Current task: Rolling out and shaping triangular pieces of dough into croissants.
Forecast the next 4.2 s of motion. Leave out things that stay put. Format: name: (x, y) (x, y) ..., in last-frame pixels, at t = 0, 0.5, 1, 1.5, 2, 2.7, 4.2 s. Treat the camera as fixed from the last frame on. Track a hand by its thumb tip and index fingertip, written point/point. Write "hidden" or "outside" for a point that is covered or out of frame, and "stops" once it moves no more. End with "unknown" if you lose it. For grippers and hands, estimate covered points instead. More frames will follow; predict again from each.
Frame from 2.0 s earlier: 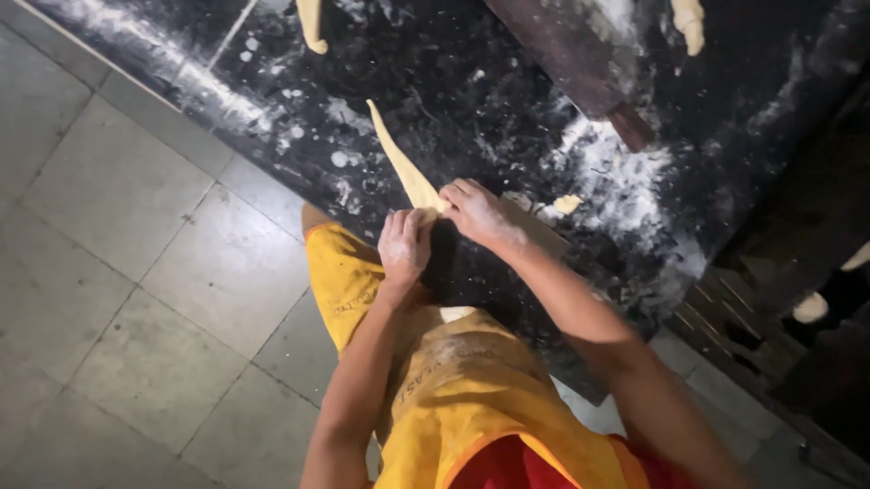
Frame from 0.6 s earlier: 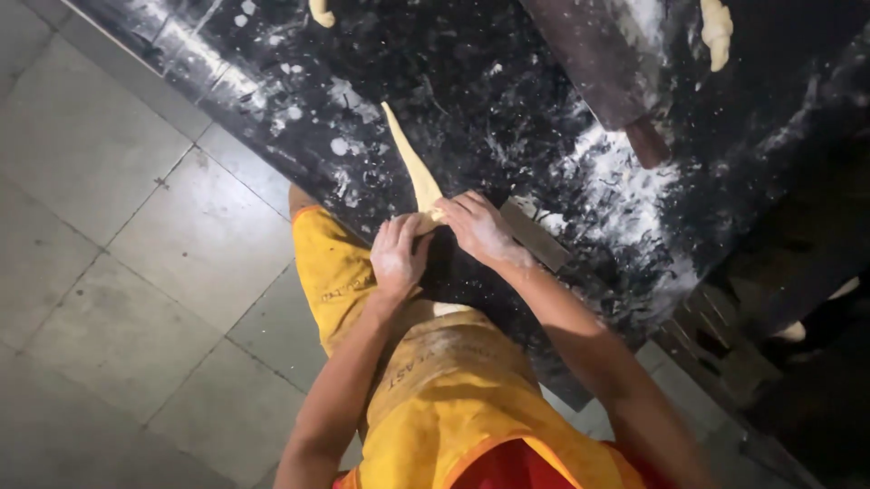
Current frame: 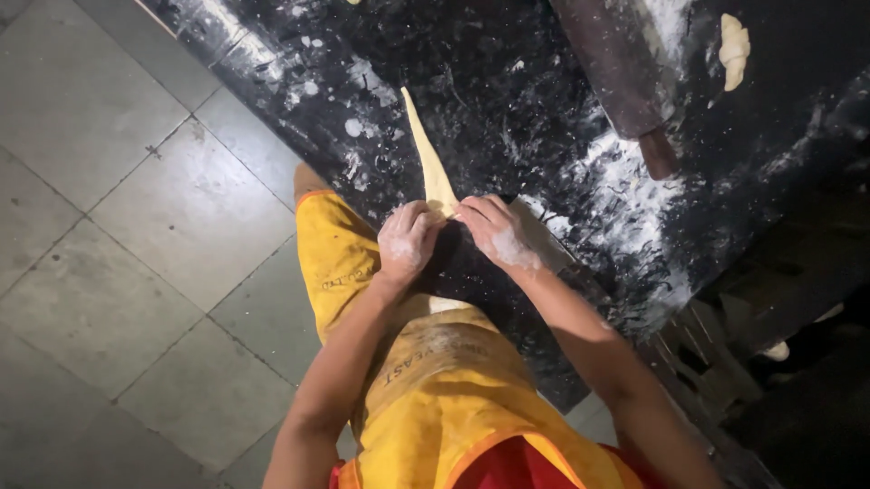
flat-bladed knife: (546, 242) (552, 248) (593, 184) stops
left hand: (442, 222)/(435, 215) (441, 226)/(437, 208) (433, 234)/(448, 210) (428, 228)/(438, 210) (461, 261)/(438, 217) (429, 233)/(438, 221) (428, 225)/(423, 202)
right hand: (460, 216)/(456, 205) (549, 270)/(568, 243) (472, 236)/(473, 217) (474, 219)/(472, 199) (448, 242)/(456, 197) (459, 221)/(452, 212) (451, 221)/(446, 196)

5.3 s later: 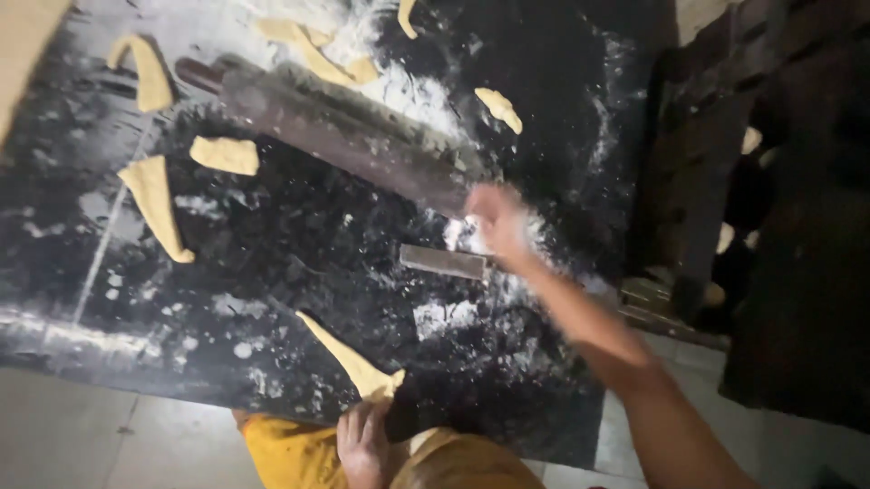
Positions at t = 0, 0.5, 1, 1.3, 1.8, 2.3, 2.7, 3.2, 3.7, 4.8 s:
long dough triangle (croissant): (364, 374) (370, 377) (378, 382) (383, 386) (383, 386) (383, 386) (383, 386) (383, 386) (375, 347) (367, 351)
flat-bladed knife: (469, 266) (469, 266) (469, 266) (469, 266) (485, 272) (434, 276) (474, 307) (555, 318) stops
irregular dough scrap strip: (330, 68) (356, 39) (466, 91) (534, 305) (397, 250) (397, 252) (307, 252) (335, 219) stops
right hand: (471, 220)/(472, 211) (392, 69)/(389, 54) (464, 119)/(456, 98) (527, 310)/(517, 288) (489, 293)/(501, 258) (448, 309)/(450, 295) (481, 330)/(482, 328) (499, 332)/(520, 298) (417, 354)/(414, 346) (425, 385)/(410, 355)

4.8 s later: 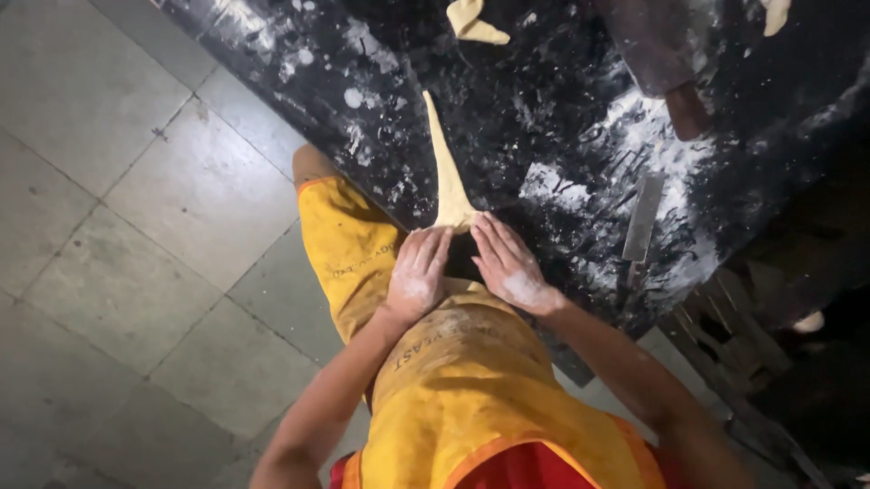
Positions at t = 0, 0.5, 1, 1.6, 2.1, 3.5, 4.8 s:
left hand: (444, 260)/(446, 227) (445, 259)/(445, 220) (430, 240)/(439, 223) (451, 264)/(432, 220) (427, 249)/(431, 228) (461, 271)/(433, 222) (453, 232)/(419, 187)
right hand: (476, 259)/(477, 222) (470, 249)/(474, 210) (476, 225)/(470, 209) (459, 259)/(468, 215) (478, 233)/(472, 219) (462, 264)/(476, 213) (451, 222)/(464, 167)

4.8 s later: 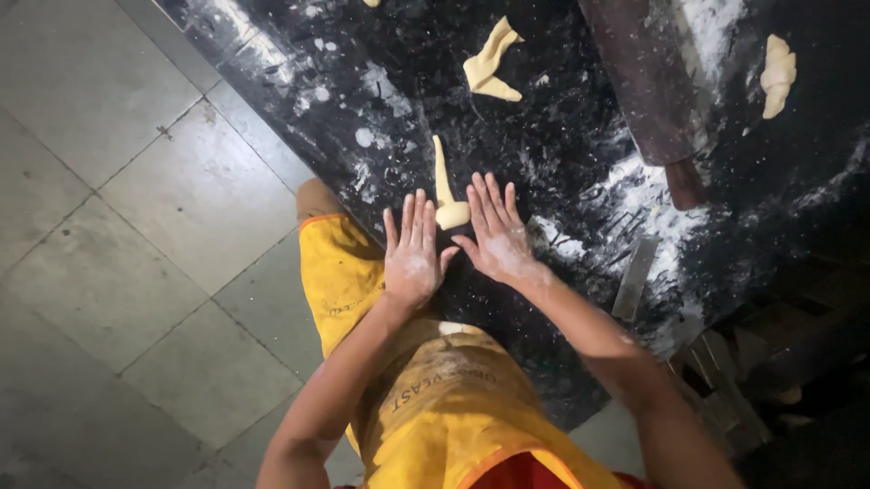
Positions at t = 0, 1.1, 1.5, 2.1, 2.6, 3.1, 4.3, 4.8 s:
long dough triangle (croissant): (450, 209) (445, 225) (442, 224) (446, 230) (438, 239) (443, 235) (429, 194) (425, 200)
left hand: (457, 250)/(428, 204) (444, 265)/(455, 241) (446, 271)/(447, 245) (451, 283)/(436, 243) (416, 282)/(414, 247) (447, 283)/(425, 239) (444, 235)/(397, 189) (431, 232)/(405, 195)
right hand: (456, 241)/(474, 189) (479, 256)/(477, 241) (466, 291)/(470, 244) (462, 278)/(469, 232) (466, 277)/(466, 232) (457, 280)/(463, 231) (443, 233)/(452, 176) (440, 177)/(447, 147)

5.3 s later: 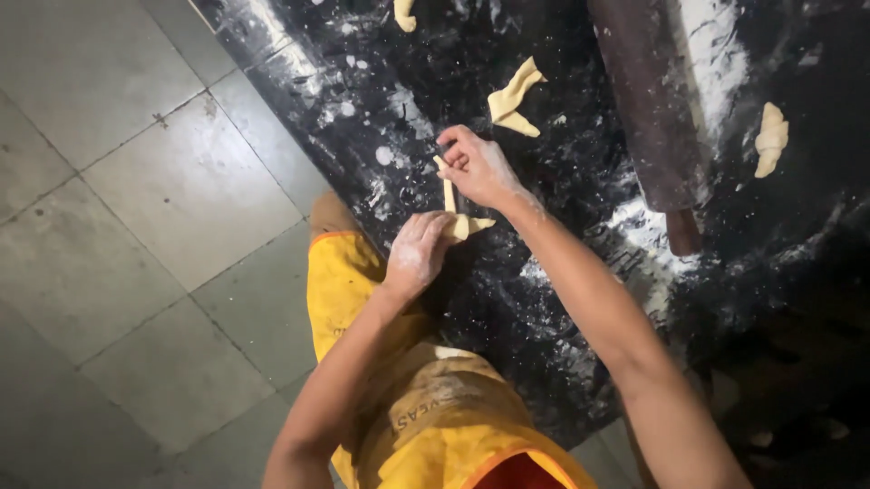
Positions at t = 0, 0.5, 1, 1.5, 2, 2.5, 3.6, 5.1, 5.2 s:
long dough triangle (croissant): (458, 224) (456, 224) (449, 222) (440, 209) (441, 194) (447, 179) (456, 190) (459, 234) (457, 237)
left hand: (450, 239)/(450, 217) (450, 285)/(438, 246) (454, 274)/(428, 230) (451, 254)/(417, 212) (444, 233)/(416, 194) (432, 193)/(418, 176) (438, 212)/(431, 187) (427, 248)/(441, 228) (424, 251)/(440, 230)
right hand: (440, 171)/(443, 146) (476, 255)/(485, 216) (467, 273)/(477, 223) (460, 258)/(468, 205) (457, 236)/(468, 187) (468, 190)/(477, 165) (476, 206)/(477, 187) (458, 180)/(457, 177) (454, 171)/(457, 162)

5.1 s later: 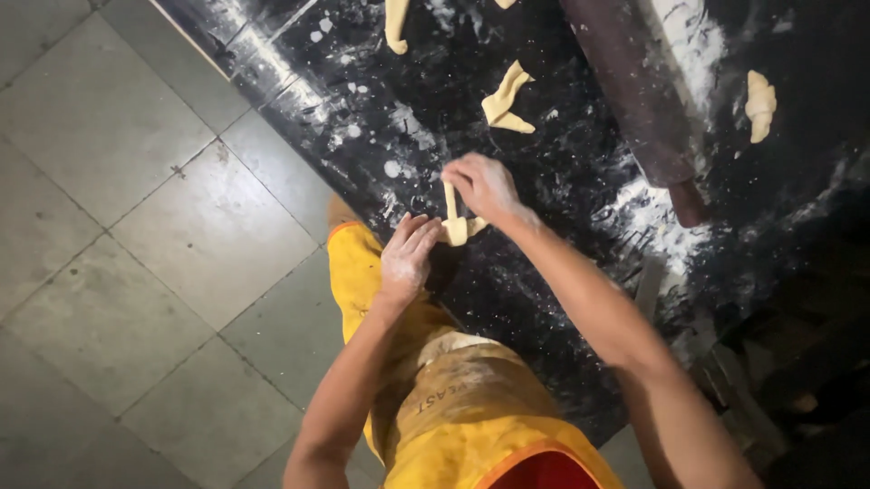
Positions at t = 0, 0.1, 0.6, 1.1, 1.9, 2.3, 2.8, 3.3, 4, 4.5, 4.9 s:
long dough triangle (croissant): (457, 228) (455, 231) (442, 239) (448, 248) (446, 228) (443, 229) (438, 213) (438, 196) (452, 190) (449, 191) (470, 191)
left hand: (427, 245)/(438, 224) (424, 248)/(437, 226) (422, 266)/(419, 231) (436, 286)/(422, 245) (449, 270)/(421, 222) (449, 274)/(421, 223) (443, 263)/(415, 212) (440, 242)/(415, 198) (425, 212)/(437, 206) (440, 214)/(438, 180) (458, 193)/(467, 174)
right hand: (449, 175)/(448, 172) (445, 167)/(446, 158) (456, 263)/(460, 219) (461, 288)/(474, 239) (457, 270)/(476, 220) (454, 269)/(470, 220) (452, 261)/(467, 210) (455, 233)/(465, 192) (473, 213)/(467, 203) (471, 255)/(484, 231) (512, 318)/(527, 302)

